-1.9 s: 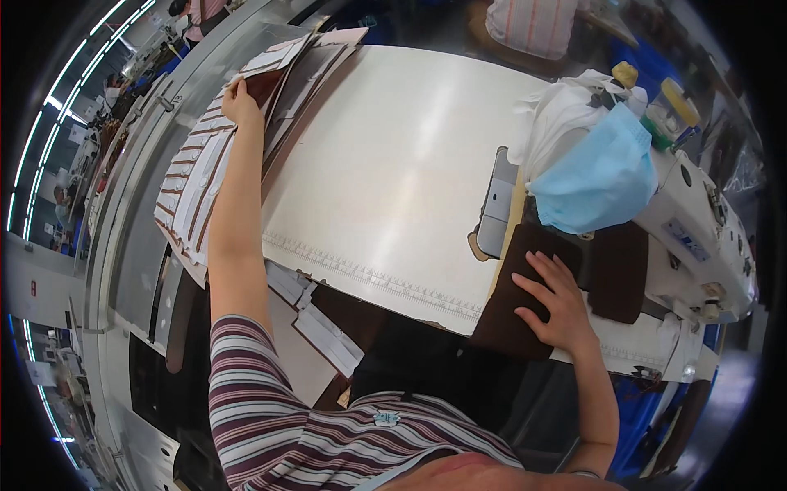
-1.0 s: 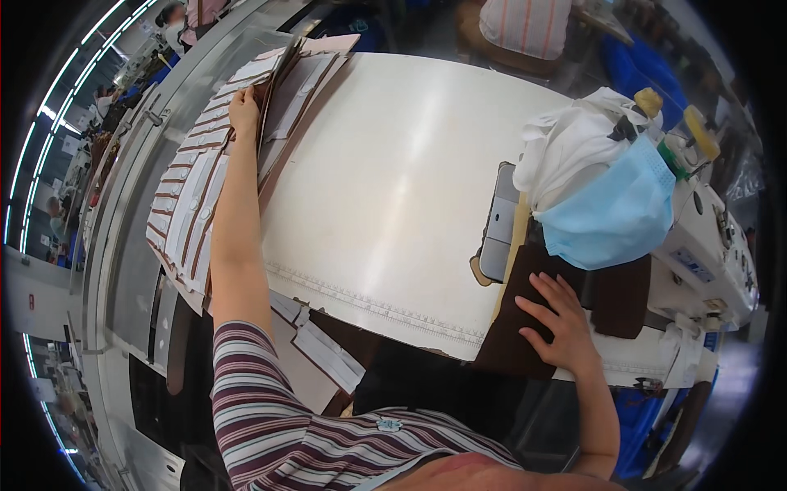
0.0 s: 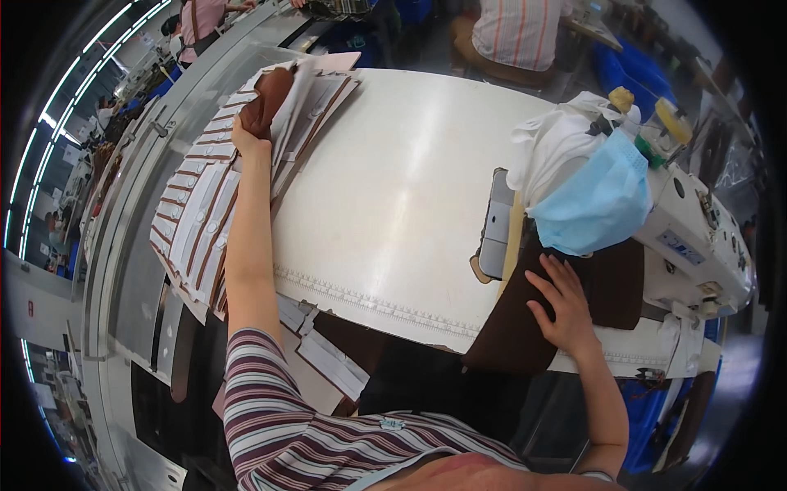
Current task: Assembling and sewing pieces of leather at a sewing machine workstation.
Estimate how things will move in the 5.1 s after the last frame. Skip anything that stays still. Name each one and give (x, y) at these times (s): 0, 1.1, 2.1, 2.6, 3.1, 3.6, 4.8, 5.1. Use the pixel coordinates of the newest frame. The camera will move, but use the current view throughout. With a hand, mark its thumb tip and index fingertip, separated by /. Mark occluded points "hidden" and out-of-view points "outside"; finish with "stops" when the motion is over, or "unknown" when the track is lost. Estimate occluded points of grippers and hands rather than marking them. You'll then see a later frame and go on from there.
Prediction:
reddish-brown leather piece with white backing: (271, 96) (448, 306) (470, 304) (469, 303) (475, 290) (475, 291) (478, 288) (478, 270)
dark brown leather panel: hidden (534, 317) (540, 317) (538, 318) (542, 304) (542, 307) (541, 311) (542, 301)
left hand: (240, 107)/(248, 104) (466, 238)/(468, 241) (485, 232)/(504, 236) (487, 231)/(509, 233) (471, 372)/(486, 359) (466, 373)/(478, 365) (495, 298)/(511, 288) (491, 287)/(510, 276)

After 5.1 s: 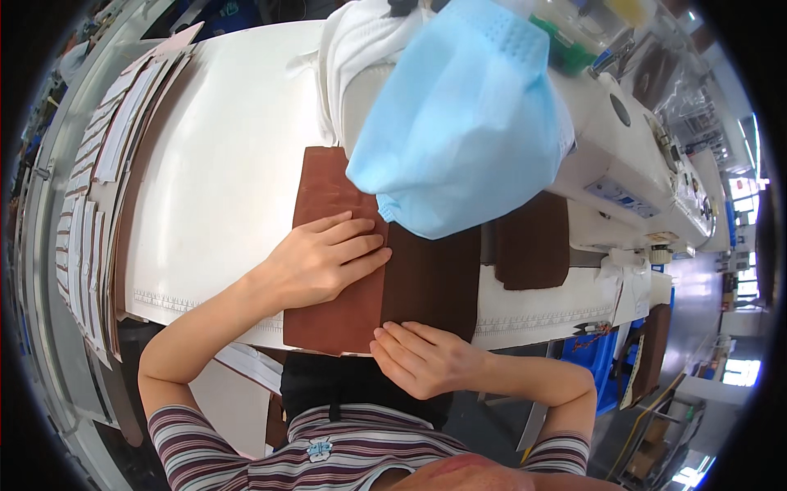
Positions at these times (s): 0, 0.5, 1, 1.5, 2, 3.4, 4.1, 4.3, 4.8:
reddish-brown leather piece with white backing: (338, 245) (335, 204) (326, 189) (324, 166) (310, 149) (190, 283) (257, 375) (257, 374) (246, 384)
dark brown leather panel: (432, 268) (437, 258) hidden hidden hidden (231, 236) (271, 331) (272, 331) (253, 354)
dark brown leather panel: (532, 241) (532, 241) (532, 241) (532, 241) hidden (470, 260) (411, 297) (413, 294) (408, 291)
left hand: (360, 263)/(381, 247) (361, 256)/(382, 239) (355, 254)/(371, 232) (348, 235)/(372, 224) (345, 208)/(347, 203) (172, 308)/(188, 298) (263, 393)/(262, 383) (263, 400)/(262, 383) (105, 197)/(103, 185)
right hand: (389, 355)/(383, 343) (400, 318)/(390, 303) (402, 275)/(398, 265) (404, 230)/(396, 214) (402, 227)/(397, 208) (484, 271)/(486, 269) (443, 302)/(445, 301) (444, 302)/(447, 298) (424, 293)/(414, 250)

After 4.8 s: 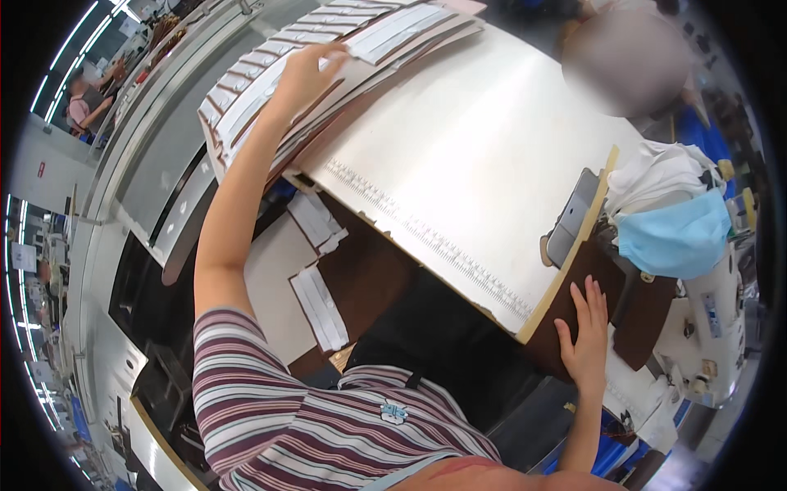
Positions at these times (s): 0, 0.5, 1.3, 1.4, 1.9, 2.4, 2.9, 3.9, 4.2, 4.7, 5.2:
reddish-brown leather piece with white backing: (393, 33) (415, 25) (414, 28) (409, 26) (408, 28) (391, 13) (388, 13) (523, 281) (521, 278) (521, 276) (530, 272)
dark brown leather panel: (572, 309) (581, 306) (583, 315) (581, 314) (579, 311) (583, 311) (588, 313) (598, 316) (595, 314) (595, 314) (599, 303)
left hand: (357, 67)/(353, 58) (401, 47)/(392, 40) (388, 65)/(384, 48) (385, 61)/(381, 47) (370, 61)/(382, 48) (354, 17)/(359, 11) (351, 29)/(364, 22) (559, 220)/(573, 232) (555, 217)/(576, 234) (554, 217)/(576, 232) (540, 276)/(567, 274)
right hand: (564, 321)/(577, 287) (564, 319)/(578, 287) (569, 295)/(583, 269) stops

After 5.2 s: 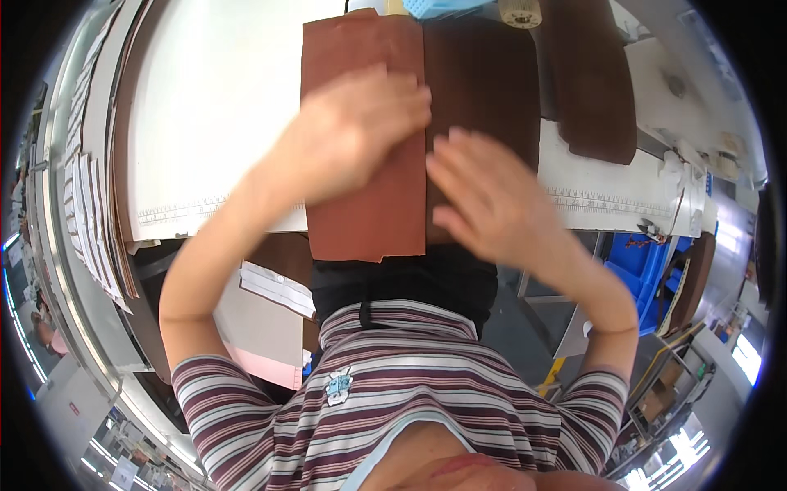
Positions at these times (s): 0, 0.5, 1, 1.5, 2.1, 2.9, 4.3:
reddish-brown leather piece with white backing: (365, 137) (360, 125) (363, 121) (366, 135) (358, 95) (344, 60) hidden
dark brown leather panel: (482, 117) (475, 116) (479, 113) (477, 133) (480, 150) hidden hidden
left hand: (382, 131)/(416, 102) (384, 247)/(394, 237) (392, 255)/(404, 243) (409, 156)/(427, 119) (392, 110)/(419, 87) (385, 135)/(405, 108) (337, 29)/(355, 24)
right hand: (442, 204)/(434, 158) (425, 242)/(426, 242) (432, 245)/(432, 244) (433, 260)/(427, 246) (441, 207)/(435, 192) (443, 124)/(439, 114) (571, 61)/(577, 53)

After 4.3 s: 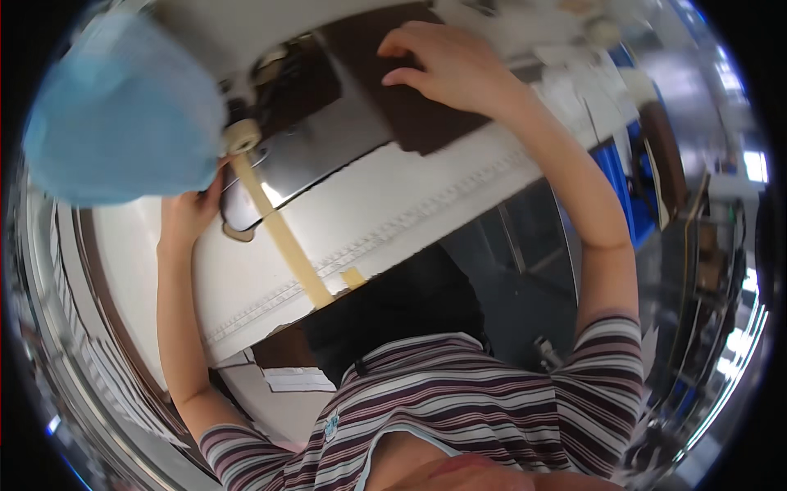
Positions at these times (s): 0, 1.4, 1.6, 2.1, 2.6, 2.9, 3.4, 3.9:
reddish-brown leather piece with white backing: hidden (195, 325) (212, 322) (246, 310) (247, 371) (247, 358) (219, 402) (219, 402)
dark brown leather panel: hidden (223, 234) (258, 244) (265, 220) (241, 334) (244, 314) (209, 379) (209, 379)
dark brown leather panel: (412, 83) (330, 229) (328, 234) (343, 227) (343, 213) (343, 207) (332, 222) (332, 231)
left hand: (213, 171)/(221, 160) (195, 356)/(187, 347) (206, 379)/(202, 364) (234, 357)/(213, 355) (250, 380)/(241, 381) (253, 367)/(244, 373) (155, 443)/(146, 448) (131, 391)/(121, 388)
right hand: (386, 73)/(388, 60) (330, 195)/(309, 181) (327, 189)/(305, 177) (335, 176)/(312, 165) (339, 170)/(316, 159) (347, 167)/(324, 155) (341, 183)/(315, 173) (340, 188)/(315, 181)

